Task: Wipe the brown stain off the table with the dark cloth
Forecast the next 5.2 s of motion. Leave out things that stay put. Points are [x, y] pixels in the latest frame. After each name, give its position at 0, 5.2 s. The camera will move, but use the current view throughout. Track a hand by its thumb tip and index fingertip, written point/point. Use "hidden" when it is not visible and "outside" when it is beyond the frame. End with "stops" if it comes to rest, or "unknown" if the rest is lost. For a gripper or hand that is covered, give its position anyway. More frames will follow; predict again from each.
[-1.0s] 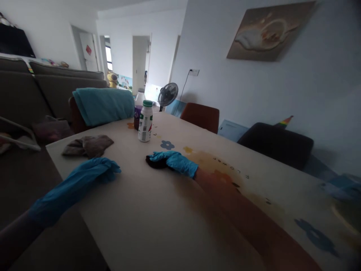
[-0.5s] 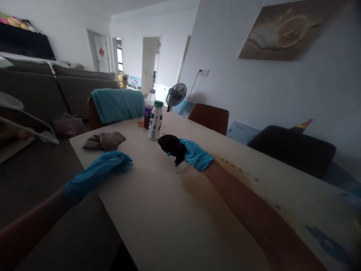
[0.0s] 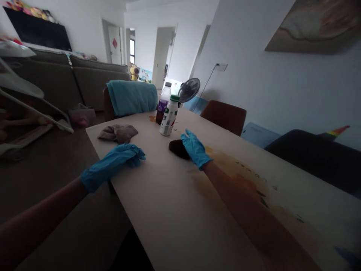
left hand: [136, 151]/[140, 156] [146, 147]/[147, 144]

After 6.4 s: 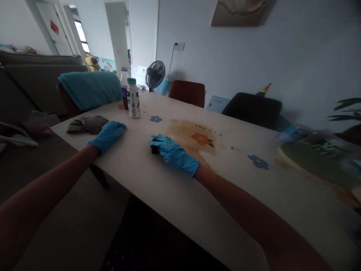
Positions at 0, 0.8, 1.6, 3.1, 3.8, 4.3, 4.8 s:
dark cloth: [157, 146] [225, 166] [201, 170] [225, 150] [243, 156] [246, 156] [222, 147]
right hand: [158, 151]/[147, 144] [224, 170]/[217, 159] [196, 178]/[192, 164] [222, 150]/[221, 144] [240, 154]/[243, 149] [244, 154]/[247, 149] unknown

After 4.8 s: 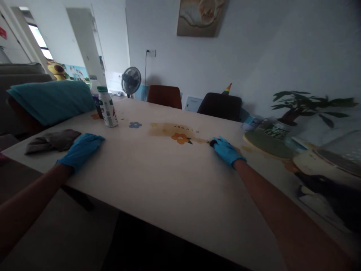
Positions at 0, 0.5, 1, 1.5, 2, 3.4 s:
dark cloth: [200, 143] [179, 138] [143, 136] [178, 134] [216, 141] [137, 146]

